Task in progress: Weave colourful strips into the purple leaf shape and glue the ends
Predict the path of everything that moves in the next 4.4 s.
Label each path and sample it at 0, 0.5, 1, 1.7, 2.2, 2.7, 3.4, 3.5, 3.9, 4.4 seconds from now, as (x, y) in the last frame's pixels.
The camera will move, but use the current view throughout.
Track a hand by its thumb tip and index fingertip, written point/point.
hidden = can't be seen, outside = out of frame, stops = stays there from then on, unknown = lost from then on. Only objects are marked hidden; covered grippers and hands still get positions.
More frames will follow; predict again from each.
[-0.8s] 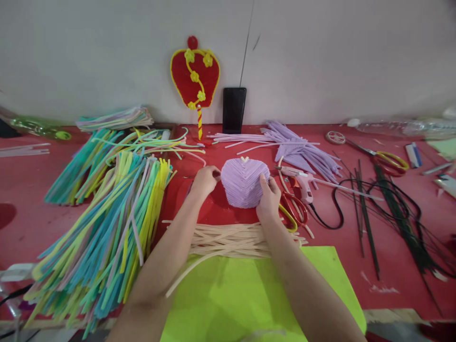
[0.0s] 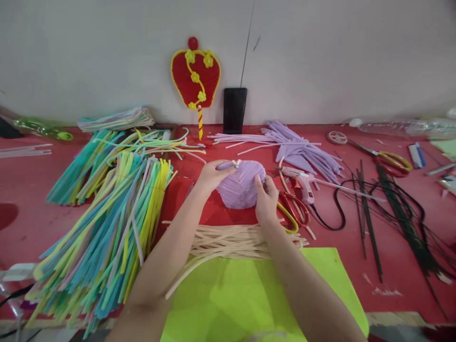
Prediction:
purple woven leaf: (241, 185) (240, 186) (240, 186) (242, 185) (239, 197) (246, 201) (239, 199) stops
single beige pipe cleaner: (292, 199) (292, 199) (292, 199) (292, 199) (292, 199) (292, 199) (293, 194) (292, 193) (300, 207) (300, 183)
left hand: (236, 169)/(235, 164) (236, 168)/(234, 166) (233, 165)/(231, 165) (236, 172)/(233, 167) (229, 182)/(229, 174) (244, 177)/(247, 175) (246, 189)/(248, 187) (248, 196)/(249, 193) (247, 201)/(249, 194) (246, 201)/(250, 194)
right hand: (258, 178)/(255, 179) (257, 178)/(254, 181) (257, 178)/(255, 181) (262, 177)/(259, 174) (280, 178)/(273, 175) (276, 183)/(276, 175) (289, 189)/(289, 188) (290, 189)/(290, 187) (289, 189)/(289, 189) (286, 176)/(282, 174)

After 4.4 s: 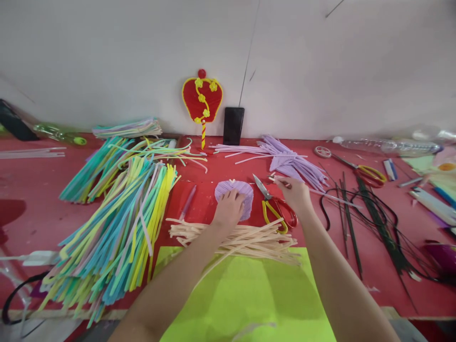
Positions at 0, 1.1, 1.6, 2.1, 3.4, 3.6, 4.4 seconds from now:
single beige pipe cleaner: (284, 183) (241, 174) (265, 175) (259, 176) (266, 174) stops
left hand: (242, 204)/(246, 197) (229, 184)/(232, 184) (231, 186)/(230, 183) (233, 187)/(232, 186) (239, 193)/(237, 191) (240, 194)/(235, 192) (240, 194)/(239, 195)
right hand: (277, 182)/(274, 181) (255, 186)/(257, 184) (262, 183)/(257, 190) (257, 184)/(254, 191) (253, 185)/(250, 193) stops

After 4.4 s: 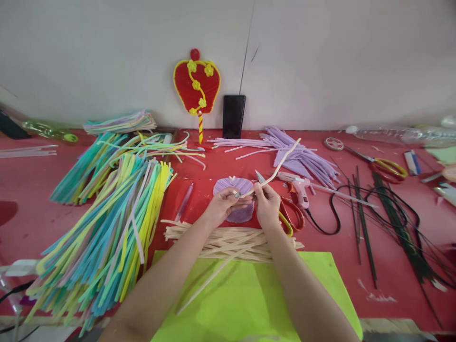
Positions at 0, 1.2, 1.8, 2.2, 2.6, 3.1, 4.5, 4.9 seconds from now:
single beige pipe cleaner: (272, 177) (270, 173) (281, 171) (288, 161) (278, 174) (282, 171) (277, 174) (275, 175)
left hand: (240, 196)/(238, 195) (246, 202)/(241, 198) (235, 189)/(230, 187) (235, 187)/(235, 195) (225, 183)/(227, 191) (245, 200)/(249, 193) (244, 196)/(241, 189) (238, 192)/(234, 190)
right hand: (255, 185)/(253, 193) (258, 184)/(253, 196) (254, 184)/(251, 194) (251, 186)/(247, 191) (248, 186)/(242, 190) (261, 183)/(256, 193) (263, 182)/(258, 189) (260, 183)/(255, 192)

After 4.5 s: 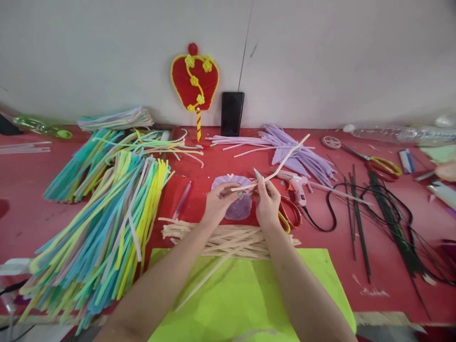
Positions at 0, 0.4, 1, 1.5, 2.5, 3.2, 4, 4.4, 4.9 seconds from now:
purple woven leaf: (234, 198) (234, 198) (234, 198) (234, 198) (234, 198) (234, 198) (241, 201) (243, 185) (241, 234)
single beige pipe cleaner: (275, 172) (273, 172) (272, 169) (270, 169) (268, 168) (269, 160) (296, 173) (327, 176) (297, 170)
left hand: (242, 193)/(239, 187) (236, 190)/(232, 188) (241, 200)/(239, 201) (244, 202)/(239, 201) (245, 203)/(244, 210) (245, 204)/(243, 210) (223, 191)/(218, 186) (222, 175)/(216, 162) (221, 212)/(224, 202)
right hand: (261, 180)/(256, 187) (258, 181)/(253, 189) (258, 183)/(252, 190) (257, 183)/(250, 191) (255, 183)/(250, 192) (254, 184)/(249, 192) (282, 178)/(272, 188) (304, 181)/(291, 188) (281, 180)/(271, 190)

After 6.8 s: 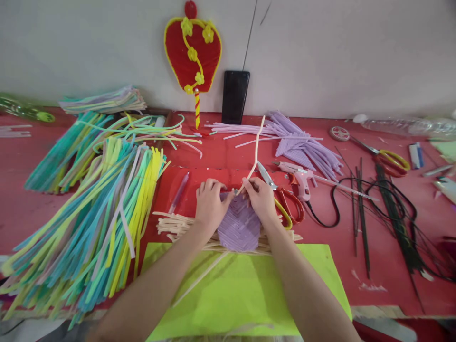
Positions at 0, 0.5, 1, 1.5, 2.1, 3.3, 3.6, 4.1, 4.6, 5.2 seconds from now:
purple woven leaf: (239, 222) (239, 223) (238, 221) (238, 222) (238, 222) (238, 221) (238, 221) (238, 221) (238, 220) (232, 193)
single beige pipe cleaner: (256, 161) (261, 159) (257, 155) (259, 157) (260, 153) (264, 154) (264, 154) (264, 153) (264, 151) (242, 138)
left hand: (231, 192)/(227, 190) (235, 199)/(230, 191) (235, 197)/(234, 189) (236, 199)/(235, 191) (234, 199)/(235, 192) (235, 194)/(236, 190) (236, 199)/(236, 191) (235, 195)/(235, 190) (237, 195)/(235, 188) (227, 173)/(226, 166)
right hand: (244, 179)/(245, 189) (250, 177)/(249, 186) (246, 180)/(246, 189) (247, 180)/(247, 188) (247, 181)/(247, 189) (248, 181)/(250, 189) (248, 182)/(250, 190) (248, 182)/(249, 190) (247, 181)/(248, 188) (254, 193)/(254, 189)

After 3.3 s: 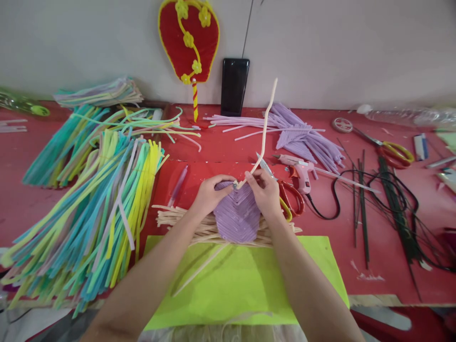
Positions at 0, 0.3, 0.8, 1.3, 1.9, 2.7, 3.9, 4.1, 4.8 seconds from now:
purple woven leaf: (237, 214) (237, 214) (237, 214) (237, 212) (231, 186) (232, 193) stops
single beige pipe cleaner: (264, 145) (264, 146) (264, 144) (264, 143) (242, 130) (251, 145) stops
bundle of beige pipe cleaners: (214, 230) (214, 230) (214, 230) (214, 230) (214, 230) (225, 236) (161, 156) (157, 178) (157, 193)
left hand: (234, 187)/(235, 182) (235, 191)/(235, 184) (234, 188)/(234, 183) (236, 188)/(234, 181) (226, 166)/(225, 159) (218, 174)/(224, 165) (171, 166)/(163, 149) (168, 175)/(157, 153) (163, 196)/(178, 175)
right hand: (247, 174)/(250, 182) (247, 174)/(249, 182) (247, 174)/(248, 182) (246, 174)/(247, 181) (253, 186)/(253, 182) (241, 240)/(233, 220) (216, 237)/(212, 215) (216, 235)/(212, 215) (229, 228)/(222, 217)

